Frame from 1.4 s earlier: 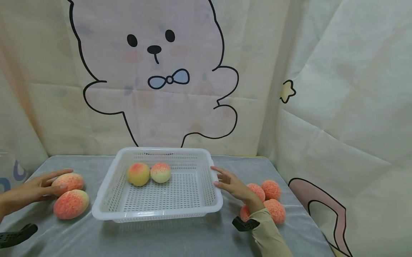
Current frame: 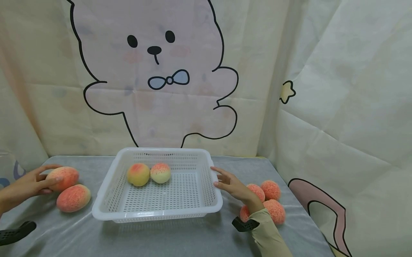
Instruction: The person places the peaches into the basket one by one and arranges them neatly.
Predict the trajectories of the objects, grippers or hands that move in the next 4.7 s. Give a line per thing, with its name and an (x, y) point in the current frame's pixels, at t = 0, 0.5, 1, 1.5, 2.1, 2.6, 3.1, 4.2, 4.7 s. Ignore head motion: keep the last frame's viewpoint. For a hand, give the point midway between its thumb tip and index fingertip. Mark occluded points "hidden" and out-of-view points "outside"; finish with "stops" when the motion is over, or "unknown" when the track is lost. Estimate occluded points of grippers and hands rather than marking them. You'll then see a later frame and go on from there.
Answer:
oval pink and yellow peach: (62, 178) (58, 172) (59, 166) (65, 162) (76, 159) (85, 160) (96, 161) (119, 167) (126, 172)
left hand: (61, 173) (56, 162) (60, 156) (67, 155) (76, 152) (86, 154) (95, 156) (120, 162) (129, 166)

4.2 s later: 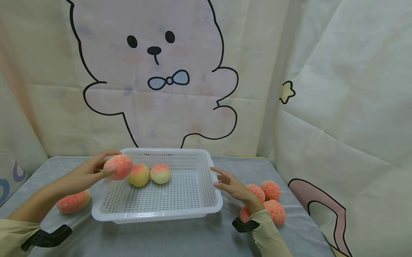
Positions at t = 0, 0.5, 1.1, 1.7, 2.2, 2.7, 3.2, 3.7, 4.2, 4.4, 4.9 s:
oval pink and yellow peach: (118, 167) (126, 172) (134, 180) (139, 188) (142, 195) (139, 200) (132, 199) (140, 201) stops
left hand: (120, 162) (129, 167) (139, 175) (145, 183) (149, 194) (146, 198) (136, 195) (138, 190) (136, 181) (133, 178) (123, 174)

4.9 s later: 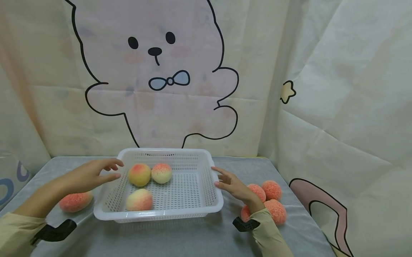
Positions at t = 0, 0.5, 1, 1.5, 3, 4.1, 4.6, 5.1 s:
oval pink and yellow peach: (76, 201) (76, 201) (76, 201) (76, 201) (76, 201) (81, 194) (79, 188) (84, 174)
left hand: (124, 173) (114, 173) (101, 173) (85, 175) (79, 192) (78, 195) (75, 191) (80, 178)

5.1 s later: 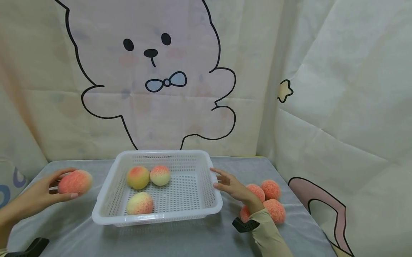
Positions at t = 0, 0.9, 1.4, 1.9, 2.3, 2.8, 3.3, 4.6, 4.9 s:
oval pink and yellow peach: (75, 183) (93, 170) (109, 168) (127, 168) (138, 172) (150, 175) (157, 183) (151, 194) (151, 193)
left hand: (77, 182) (97, 168) (114, 167) (131, 168) (143, 171) (155, 174) (163, 183) (156, 190) (155, 190)

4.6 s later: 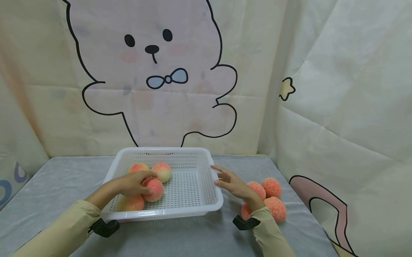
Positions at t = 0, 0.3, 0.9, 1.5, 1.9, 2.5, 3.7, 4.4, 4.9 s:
left hand: (157, 187) (156, 186) (154, 184) (149, 181) (145, 174) (129, 162) (113, 169) (115, 173) (115, 173)

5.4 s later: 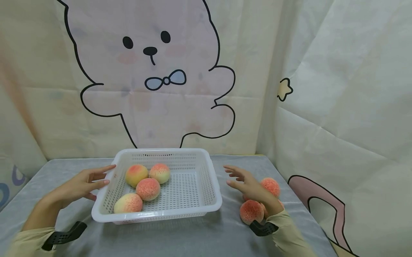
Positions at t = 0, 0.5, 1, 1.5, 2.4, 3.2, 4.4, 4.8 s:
right hand: (227, 174) (242, 180) (253, 187) (261, 194) (258, 203) (257, 213) stops

